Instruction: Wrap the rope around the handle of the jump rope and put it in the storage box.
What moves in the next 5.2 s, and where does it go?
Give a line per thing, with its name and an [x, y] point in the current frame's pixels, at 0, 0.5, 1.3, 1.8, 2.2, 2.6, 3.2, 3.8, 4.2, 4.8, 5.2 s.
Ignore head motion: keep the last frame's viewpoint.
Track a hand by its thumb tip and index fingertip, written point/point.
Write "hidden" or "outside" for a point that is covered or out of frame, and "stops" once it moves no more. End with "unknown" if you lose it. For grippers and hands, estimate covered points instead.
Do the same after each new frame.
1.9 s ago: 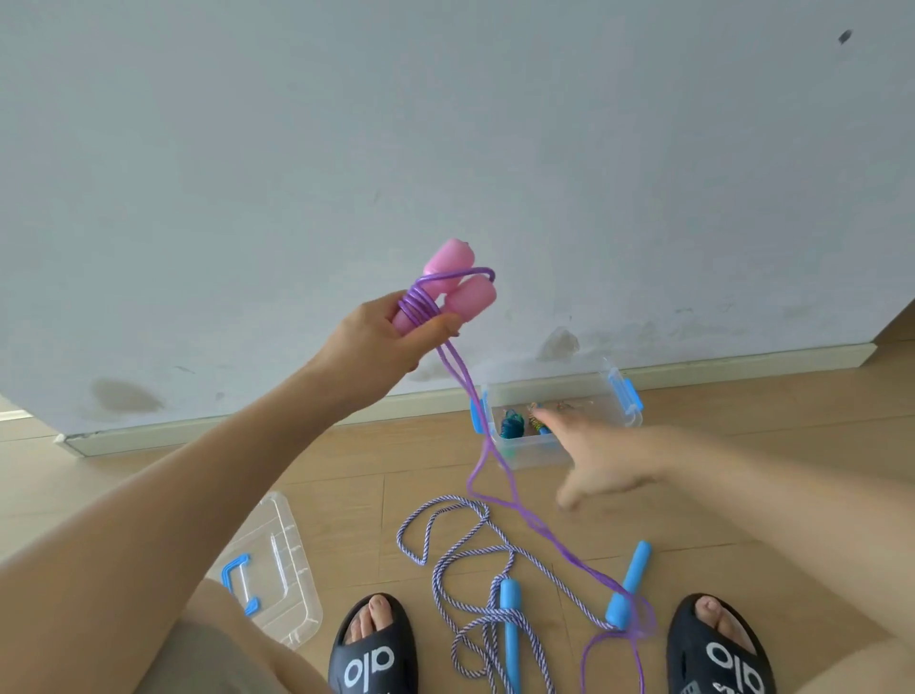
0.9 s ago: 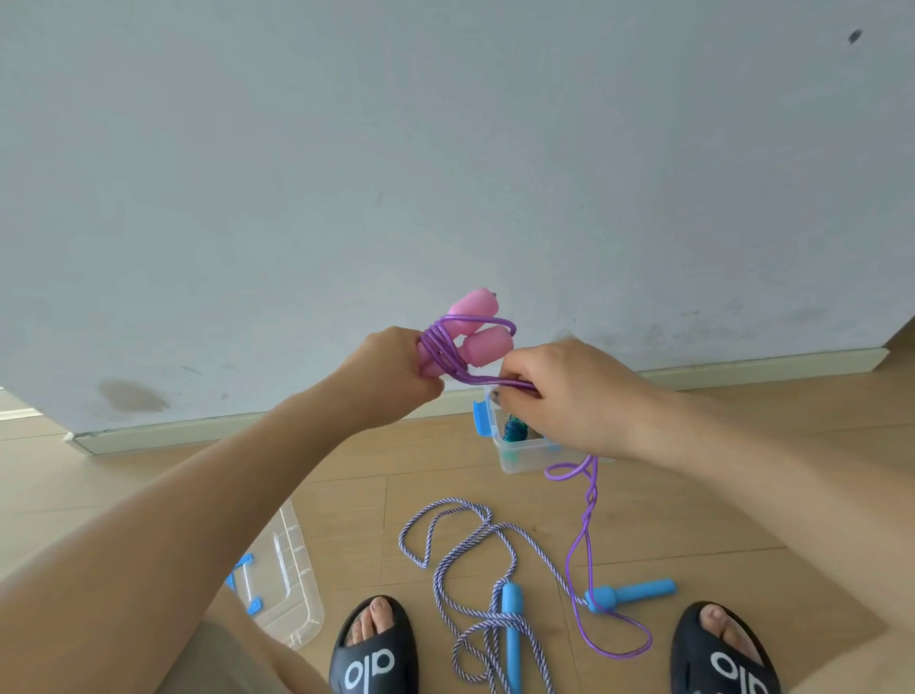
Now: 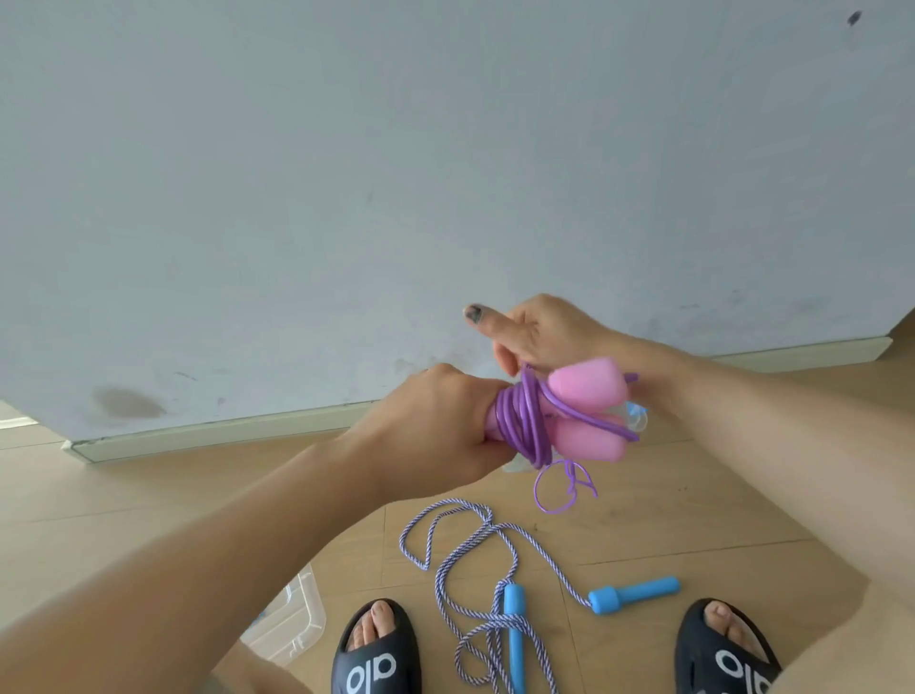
purple jump rope with pink handles: [536, 416] [407, 335] [547, 427] [451, 339] [435, 375] [506, 413] [452, 339] [516, 429] [493, 386] [483, 410] [505, 400]
left hand: [513, 436]/[490, 433] [386, 364]/[369, 377] [517, 450]/[484, 442] [439, 382]/[403, 379] [403, 387]/[385, 388] [475, 411]/[457, 396] [433, 366]/[406, 372] [477, 425]/[463, 415] [448, 388]/[445, 381] [450, 378]/[466, 345] [544, 428]/[535, 342]
right hand: [465, 302]/[514, 359] [449, 447]/[482, 470] [463, 347]/[540, 342] [497, 379]/[522, 414] [477, 345]/[544, 371] [473, 302]/[548, 315] [507, 380]/[533, 423] [485, 323]/[558, 332] [529, 400]/[550, 388] [500, 372]/[523, 445] [497, 343]/[517, 447]

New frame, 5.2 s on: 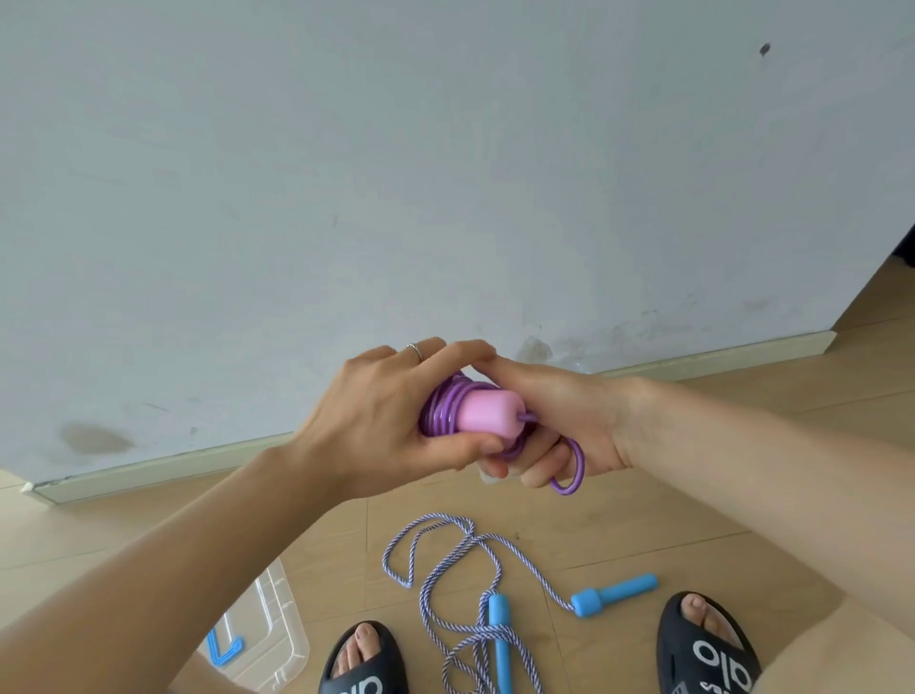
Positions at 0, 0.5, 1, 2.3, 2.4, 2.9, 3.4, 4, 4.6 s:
purple jump rope with pink handles: [465, 409] [435, 375] [419, 385] [426, 373] [426, 375] [427, 369] [428, 358] [435, 356] [434, 348]
left hand: [501, 433]/[491, 354] [428, 310]/[450, 377] [421, 323]/[435, 388] [410, 308]/[448, 364] [410, 309]/[448, 363] [449, 331]/[449, 359] [438, 344]/[440, 361] [446, 349]/[438, 366] [468, 362]/[439, 332]
right hand: [456, 356]/[478, 453] [478, 367]/[471, 382] [446, 374]/[447, 379] [448, 332]/[441, 320] [446, 336]/[445, 326] [456, 338]/[445, 340] [470, 348]/[441, 320] [468, 342]/[462, 330] [475, 335]/[477, 335]

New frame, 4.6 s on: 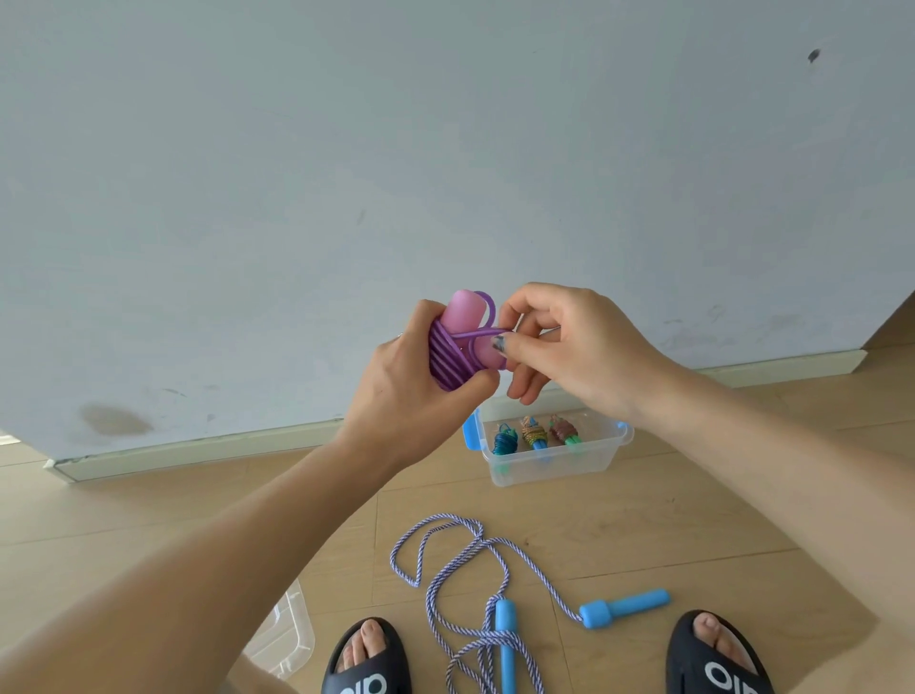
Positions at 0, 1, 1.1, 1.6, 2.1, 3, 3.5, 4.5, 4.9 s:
purple jump rope with pink handles: [460, 351] [459, 353] [460, 357] [463, 347] [462, 357] [468, 360] [493, 393] [522, 408] [507, 429]
left hand: [494, 366]/[466, 334] [482, 378]/[452, 333] [483, 385]/[457, 336] [493, 356]/[475, 318] [493, 363]/[475, 345] [481, 343]/[478, 347] [508, 357]/[500, 381] [495, 375]/[495, 398] [476, 417]/[483, 413]
right hand: [503, 339]/[506, 339] [491, 352]/[488, 370] [493, 362]/[501, 382] [496, 333]/[489, 353] [488, 344]/[480, 370] [499, 307]/[527, 350] [519, 337]/[529, 356] [510, 394]/[531, 393] [493, 426]/[511, 424]

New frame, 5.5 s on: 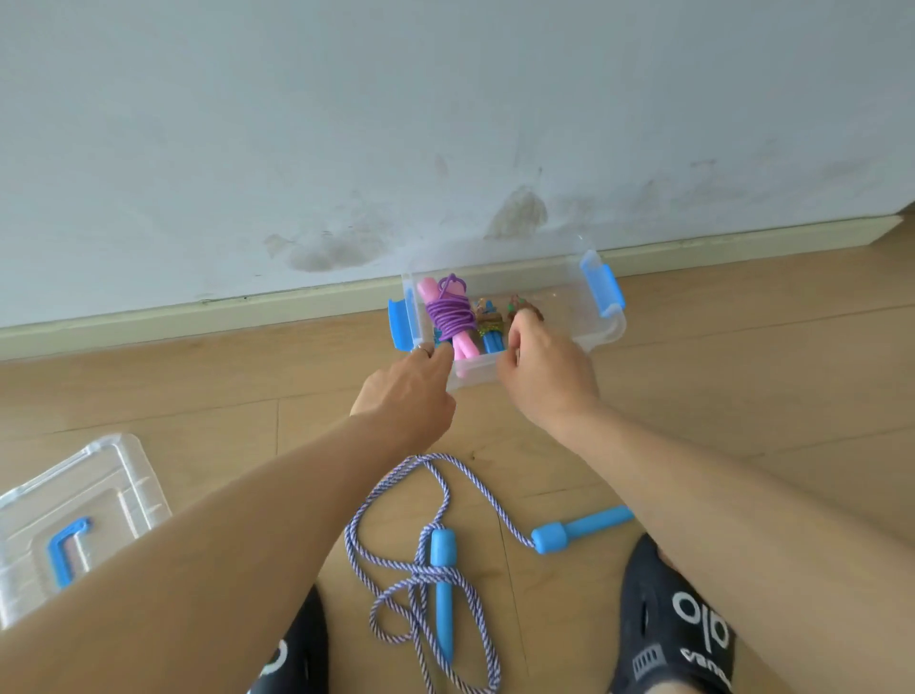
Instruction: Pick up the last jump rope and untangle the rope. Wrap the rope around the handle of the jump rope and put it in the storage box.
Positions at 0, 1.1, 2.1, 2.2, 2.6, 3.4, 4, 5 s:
striped jump rope with blue handles: [446, 561] [476, 511] [423, 440] [402, 430] [375, 344] [442, 353] [433, 295] [396, 280]
left hand: [439, 383]/[442, 368] [481, 438]/[481, 453] [504, 546]/[568, 421] [489, 580]/[531, 485] [400, 457]/[393, 387] [502, 505]/[448, 325] [363, 347]/[342, 298] [305, 319]/[282, 332]
right hand: [516, 345]/[518, 341] [486, 494]/[470, 486] [532, 521]/[475, 310] [543, 493]/[509, 397] [500, 311]/[552, 322] [491, 330]/[473, 359] [547, 256]/[475, 263] [441, 382]/[461, 408]

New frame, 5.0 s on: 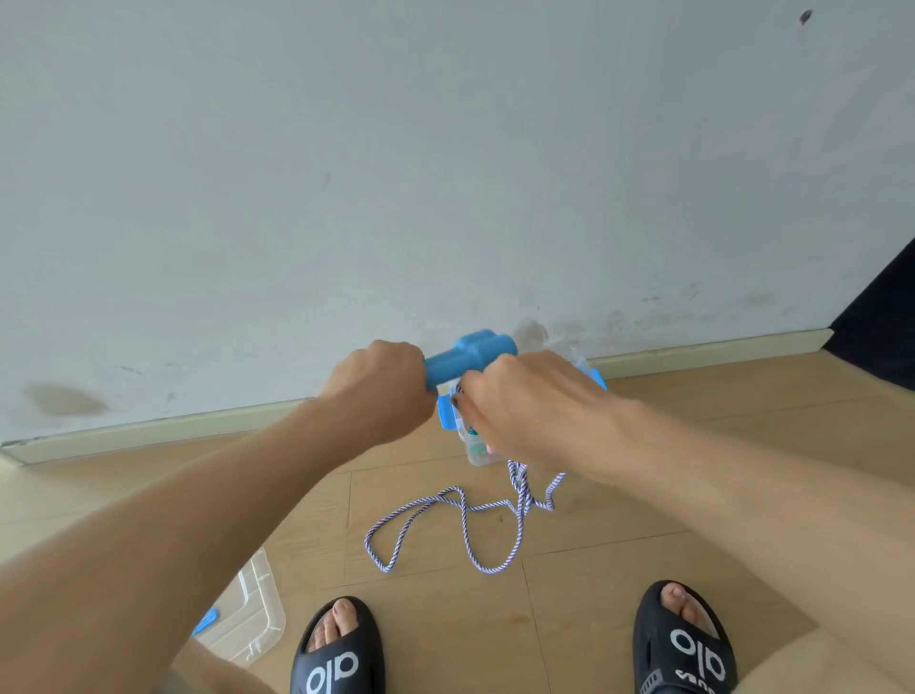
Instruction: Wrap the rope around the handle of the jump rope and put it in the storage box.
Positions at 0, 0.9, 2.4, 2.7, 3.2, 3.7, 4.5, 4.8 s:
striped jump rope with blue handles: [457, 362] [510, 352] [495, 334] [440, 347] [508, 416] [462, 318] [394, 281] [361, 273]
left hand: [418, 378]/[406, 386] [476, 368]/[447, 377] [467, 388]/[433, 390] [402, 380]/[392, 379] [457, 411]/[443, 408] [447, 372]/[409, 372] [415, 325]/[391, 332] [375, 314]/[357, 323]
right hand: [479, 396]/[488, 406] [511, 376]/[518, 381] [496, 367]/[505, 396] [463, 363]/[507, 412] [439, 335]/[519, 341] [476, 357]/[495, 394] [495, 432]/[466, 409] [515, 428]/[497, 439]

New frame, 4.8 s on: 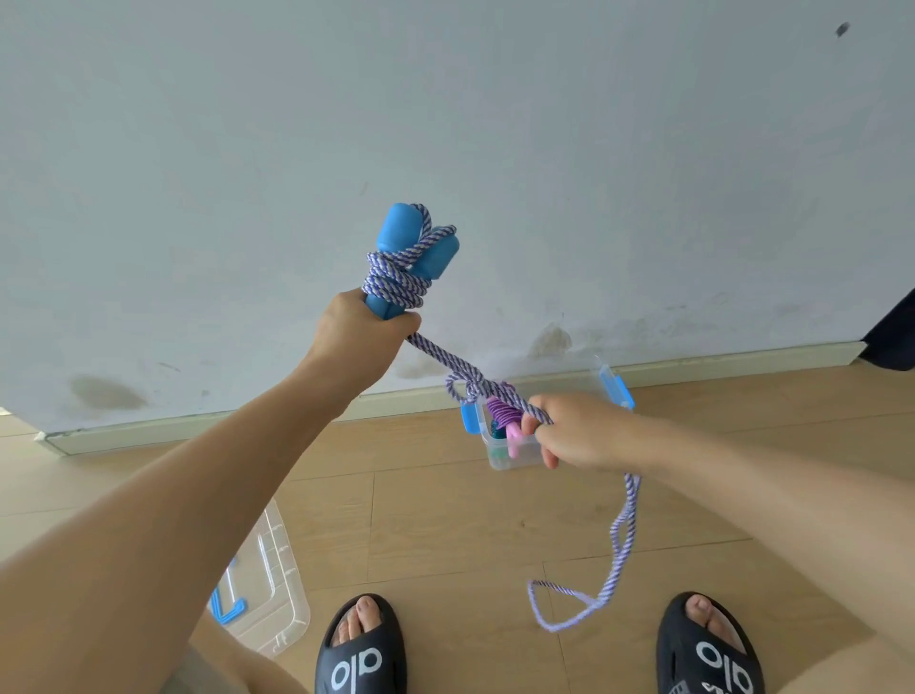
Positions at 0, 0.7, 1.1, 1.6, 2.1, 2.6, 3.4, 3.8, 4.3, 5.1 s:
striped jump rope with blue handles: [400, 278] [437, 280] [421, 283] [410, 282] [355, 281] [434, 284] [457, 295] [460, 324] [534, 425] [519, 348]
left hand: [413, 316]/[396, 325] [458, 327]/[434, 330] [439, 325]/[420, 328] [427, 323]/[409, 328] [377, 325]/[363, 325] [449, 329]/[427, 334] [475, 343]/[448, 349] [458, 386]/[437, 365] [469, 430]/[469, 429] [485, 375]/[456, 380]
right hand: [545, 431]/[527, 441] [461, 444]/[445, 405] [463, 394]/[470, 398] [488, 400]/[475, 393] [537, 411]/[548, 433] [465, 430]/[471, 372] [469, 425]/[446, 365] [486, 378]/[527, 403] [461, 349]/[530, 361] [537, 383]/[552, 388]

